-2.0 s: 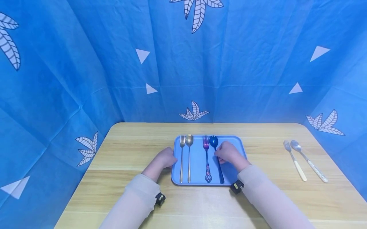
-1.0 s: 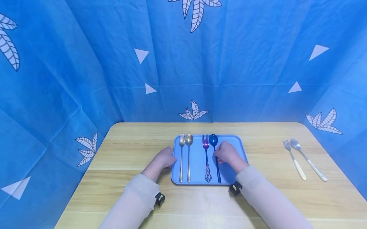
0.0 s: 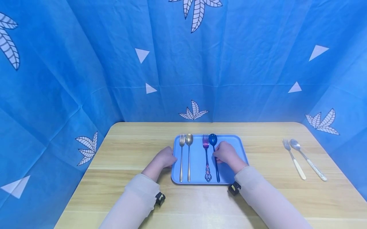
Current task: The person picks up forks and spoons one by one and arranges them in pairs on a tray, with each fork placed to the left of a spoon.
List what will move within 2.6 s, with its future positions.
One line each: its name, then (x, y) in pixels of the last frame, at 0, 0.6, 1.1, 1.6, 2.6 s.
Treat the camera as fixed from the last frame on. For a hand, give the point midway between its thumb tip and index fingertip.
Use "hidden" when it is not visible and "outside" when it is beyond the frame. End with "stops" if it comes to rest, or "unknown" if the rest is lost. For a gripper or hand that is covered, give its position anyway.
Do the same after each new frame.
right hand: (213, 156) (213, 156) (214, 155) (226, 151) (262, 149)

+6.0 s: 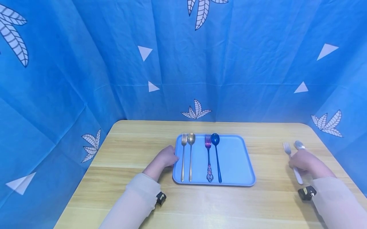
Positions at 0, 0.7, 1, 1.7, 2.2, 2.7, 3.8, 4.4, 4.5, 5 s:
white-handled fork: hidden (285, 161) (283, 160) (277, 158) (271, 158) (264, 157) (253, 157) (247, 157) (246, 157) (243, 158)

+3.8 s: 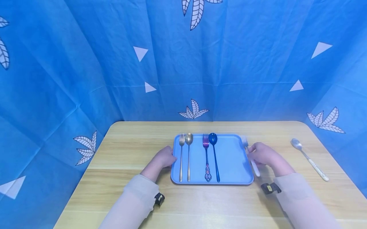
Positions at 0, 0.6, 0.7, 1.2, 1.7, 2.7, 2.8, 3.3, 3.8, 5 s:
white-handled fork: (251, 157) (244, 156) (244, 156) (240, 157) (237, 157) (233, 158) stops
right hand: (248, 156) (242, 157) (241, 157) (238, 158) (235, 158) (231, 159) stops

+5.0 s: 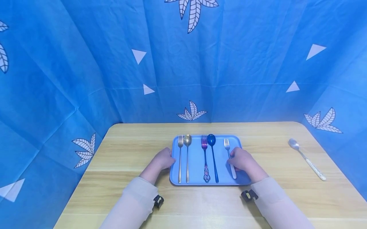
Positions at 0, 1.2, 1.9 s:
right hand: (229, 160) (240, 156) (254, 152)

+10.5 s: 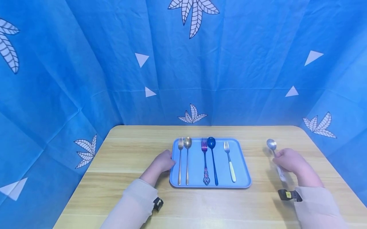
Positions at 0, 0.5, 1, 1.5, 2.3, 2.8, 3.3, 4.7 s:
silver spoon with white handle: (276, 161) (268, 159) (261, 159) (257, 158) (251, 158) (248, 159) (245, 160) (240, 162)
right hand: (276, 161) (266, 159) (259, 158) (254, 158) (249, 158) (246, 159) (242, 160) (238, 162)

